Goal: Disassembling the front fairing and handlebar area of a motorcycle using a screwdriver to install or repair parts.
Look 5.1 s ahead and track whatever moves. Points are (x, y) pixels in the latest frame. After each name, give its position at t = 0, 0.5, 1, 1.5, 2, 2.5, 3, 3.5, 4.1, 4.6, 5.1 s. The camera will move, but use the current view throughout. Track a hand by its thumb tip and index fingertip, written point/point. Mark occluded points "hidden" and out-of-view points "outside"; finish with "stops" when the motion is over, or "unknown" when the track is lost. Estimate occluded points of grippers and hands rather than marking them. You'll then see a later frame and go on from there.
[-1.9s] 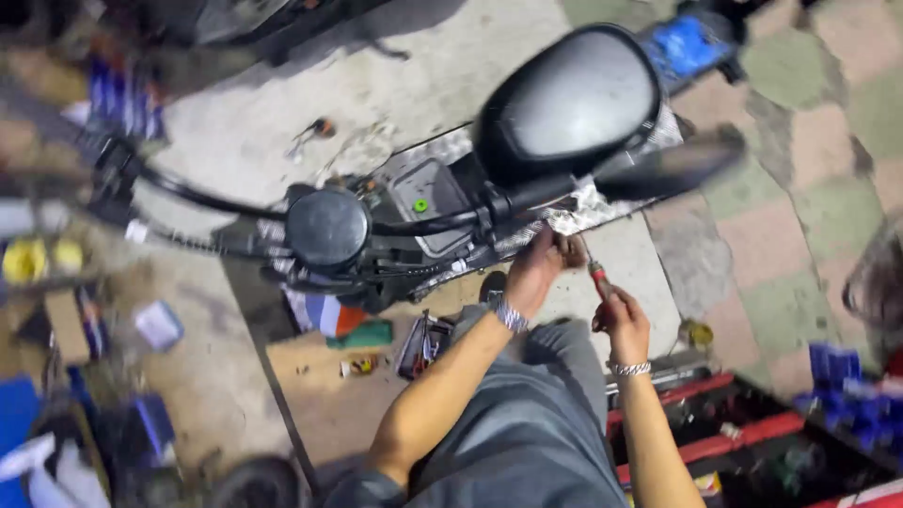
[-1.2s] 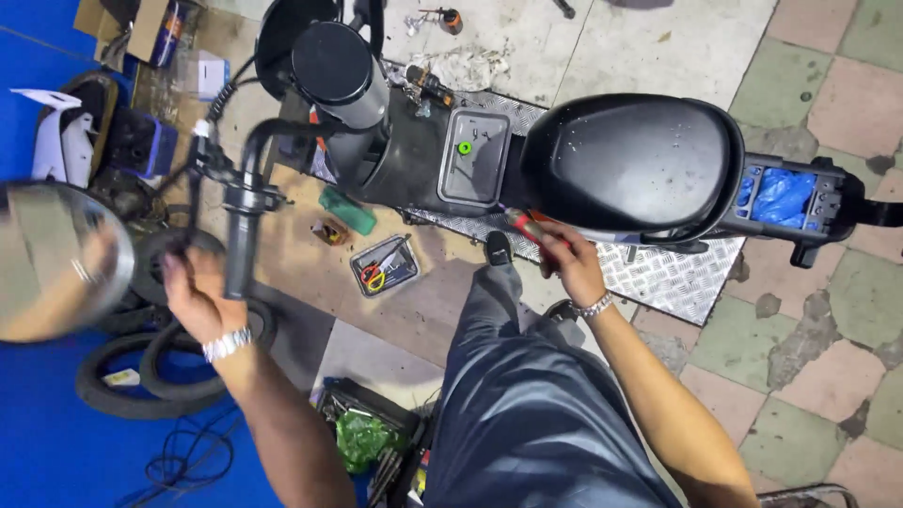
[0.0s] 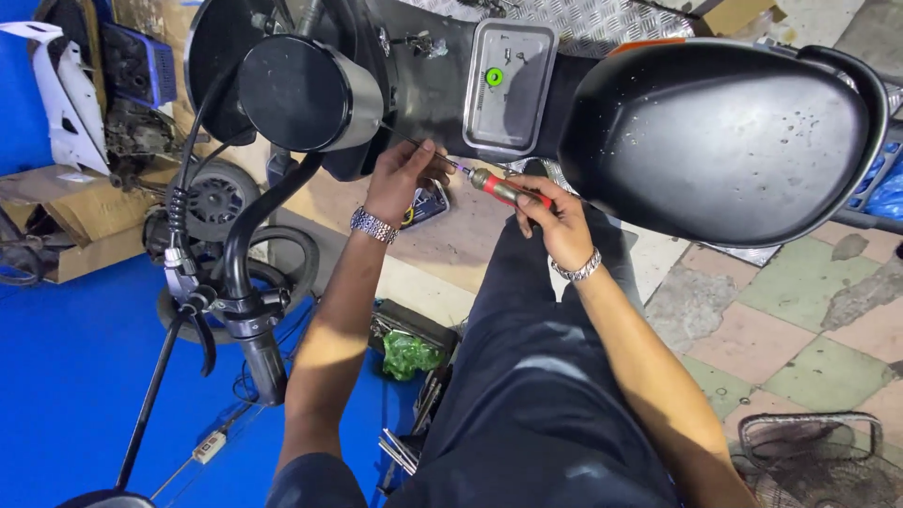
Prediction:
left hand: (432, 141)/(444, 151) (425, 141)/(439, 151) (427, 145)/(438, 154) (425, 147)/(433, 150) (424, 144)/(434, 150) (423, 141)/(420, 147) (423, 139)/(428, 132) (422, 144)/(429, 131) (417, 144)/(421, 134) (410, 133)/(417, 127) (407, 140)/(410, 121)
right hand: (520, 196)/(511, 180) (514, 194)/(504, 178) (494, 200)/(488, 200) (487, 210)/(482, 178) (500, 191)/(497, 200) (536, 184)/(513, 203) (547, 176)/(518, 188) (533, 177)/(508, 189) (533, 183)/(513, 195) (531, 184)/(510, 196) (504, 206)/(506, 185)

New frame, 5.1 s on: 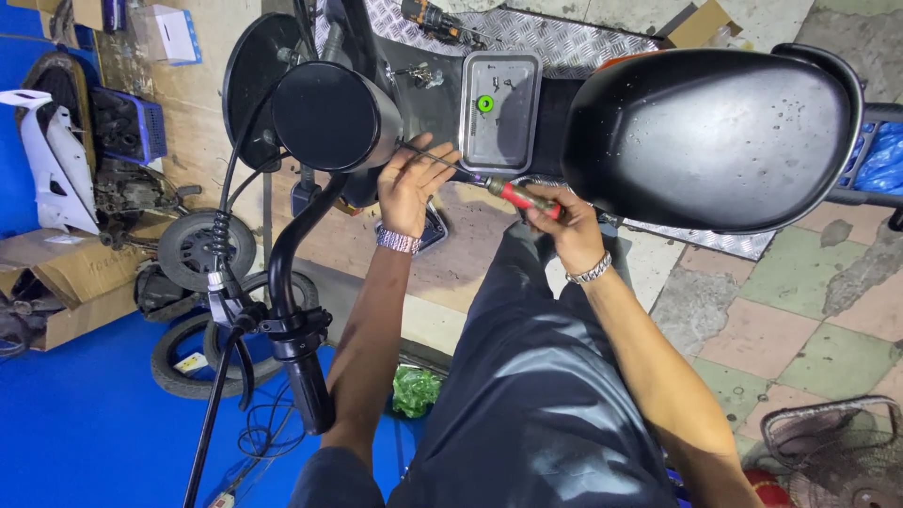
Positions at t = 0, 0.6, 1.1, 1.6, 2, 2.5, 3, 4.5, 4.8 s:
red-handled screwdriver: (494, 185) (495, 183) (495, 184) (495, 183) (493, 188) (492, 187) (495, 190) (534, 241) (564, 264)
left hand: (430, 155)/(430, 137) (428, 146)/(427, 145) (426, 148)/(426, 146) (424, 149)/(421, 152) (430, 148)/(424, 153) (429, 154)/(426, 144) (404, 153)/(412, 140) (441, 247)/(441, 236) (434, 328)/(418, 311)
right hand: (526, 210)/(526, 190) (562, 172)/(537, 180) (547, 185)/(533, 180) (546, 191)/(532, 187) (521, 213)/(528, 199) (514, 219)/(524, 201) (518, 215)/(527, 194) (546, 286)/(547, 260) (533, 285)/(555, 299)

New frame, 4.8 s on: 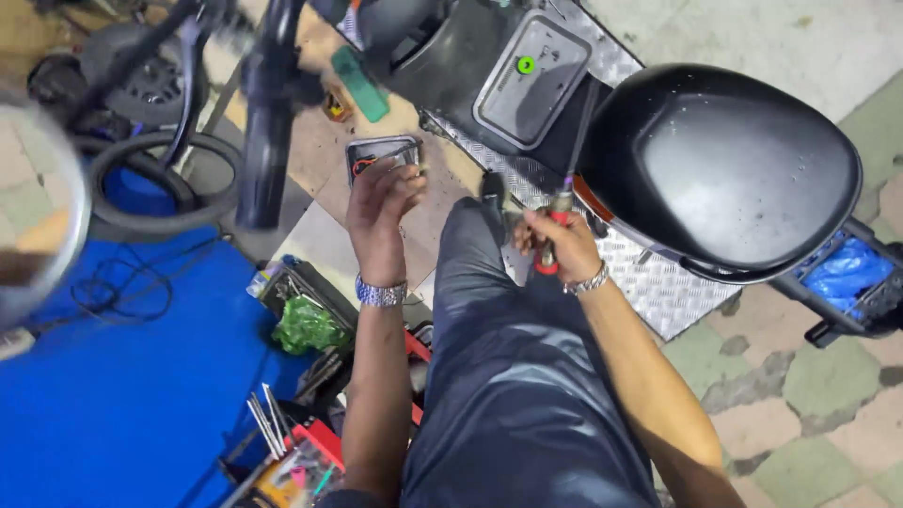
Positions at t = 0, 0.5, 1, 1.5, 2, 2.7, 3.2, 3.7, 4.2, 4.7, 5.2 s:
red-handled screwdriver: (564, 198) (506, 33) outside outside outside (485, 36) (494, 12) (533, 19) outside outside outside
black scooter handlebar with round display: (303, 7) outside outside outside outside outside outside outside outside outside outside
left hand: (406, 186)/(395, 161) (366, 219)/(373, 202) (392, 156)/(396, 142) outside outside outside outside (476, 50)/(455, 3) (440, 29)/(431, 7) outside (362, 57)/(372, 37)
right hand: (522, 206)/(535, 233) (487, 10)/(479, 4) outside outside outside outside outside outside/(497, 20) outside outside outside

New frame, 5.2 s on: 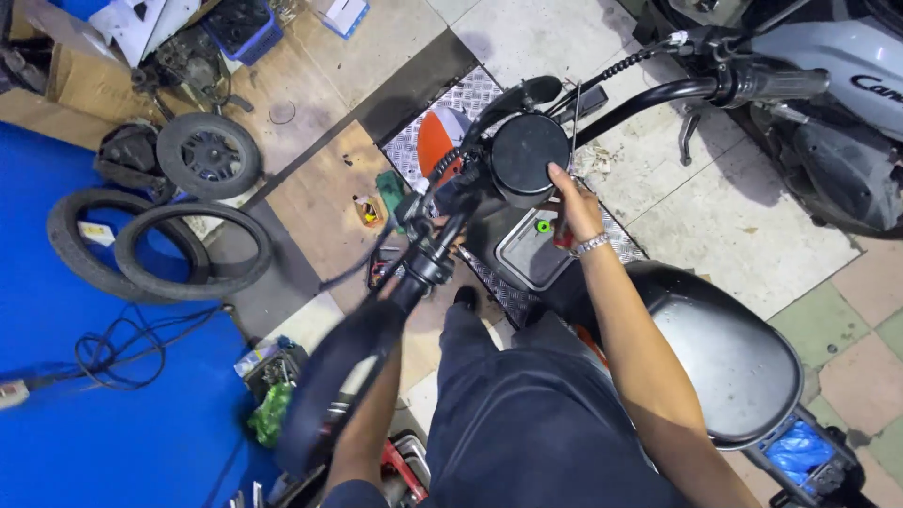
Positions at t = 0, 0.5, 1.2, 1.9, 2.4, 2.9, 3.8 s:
red-handled screwdriver: (570, 183) (542, 183) (565, 187) (499, 236) (456, 269) (529, 222) (568, 201)
black scooter handlebar with round display: (531, 154) (515, 150) (518, 131) (508, 131) (472, 150) (551, 163) (598, 158)
left hand: (446, 222)/(455, 208) (508, 86)/(502, 90) (518, 95)/(516, 88) (436, 129)/(441, 115) (439, 182)/(436, 156) (442, 183)/(440, 156) (447, 212)/(439, 190)
right hand: (550, 163)/(552, 183) (515, 155)/(534, 184) (541, 167)/(536, 187) (545, 190)/(542, 199) (465, 254)/(469, 254) (526, 194)/(542, 196) (572, 179)/(561, 171)

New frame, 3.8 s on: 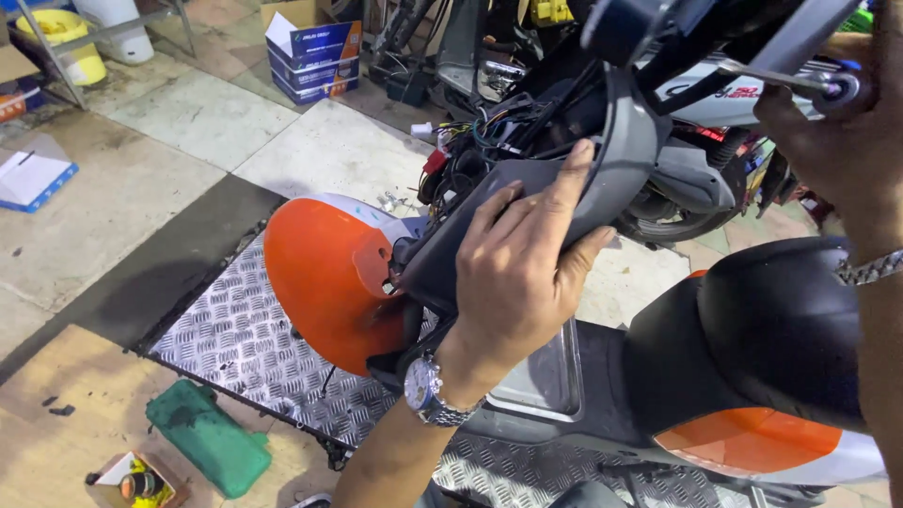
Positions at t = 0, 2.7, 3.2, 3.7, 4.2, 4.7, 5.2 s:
red-handled screwdriver: (832, 90) hidden hidden hidden (710, 270) (637, 258) (580, 163)
black scooter handlebar with round display: (790, 28) hidden hidden (780, 22) (788, 63) stops
left hand: (614, 224)/(582, 151) (616, 228)/(584, 161) (606, 219)/(588, 156) (597, 216)/(582, 152) (608, 232)/(592, 168) (621, 405)/(557, 308) (535, 280)/(481, 192)

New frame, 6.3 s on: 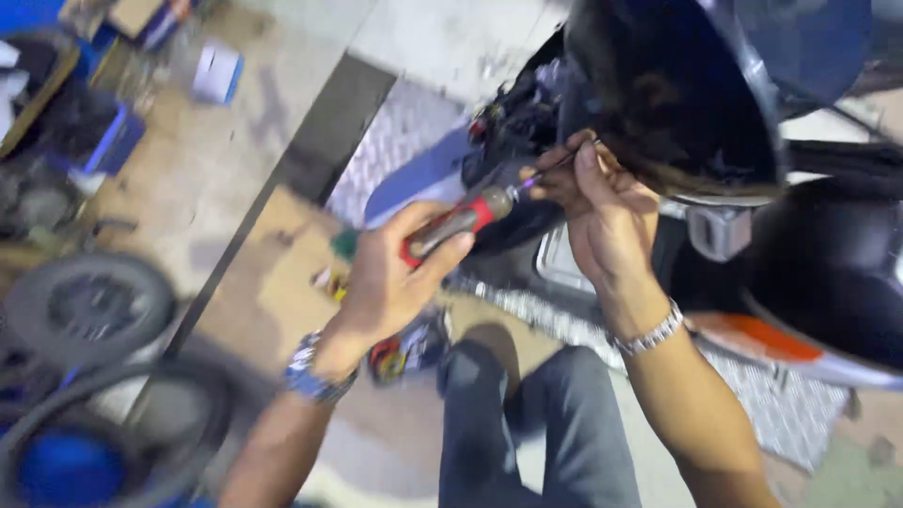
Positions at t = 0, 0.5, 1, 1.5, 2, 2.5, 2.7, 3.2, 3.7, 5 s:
red-handled screwdriver: (494, 205) (499, 183) (498, 191) (518, 186) (509, 216) (490, 188) (492, 196) (478, 184) stops
left hand: (463, 235)/(458, 221) (479, 216)/(460, 196) (488, 207)/(473, 199) (507, 217)/(490, 199) (557, 188)/(544, 178) (561, 171)/(545, 169) (562, 171)/(545, 170) (561, 146)/(544, 164) (537, 159)/(530, 154) (540, 152)/(537, 149)
right hand: (585, 151)/(567, 146) (590, 130)/(573, 119) (552, 210)/(504, 208) (491, 312)/(464, 318) (487, 270)/(453, 254) (449, 205)/(486, 213) (474, 256)/(441, 212) (433, 260)/(421, 222) (433, 286)/(457, 270) (435, 246)/(442, 222)

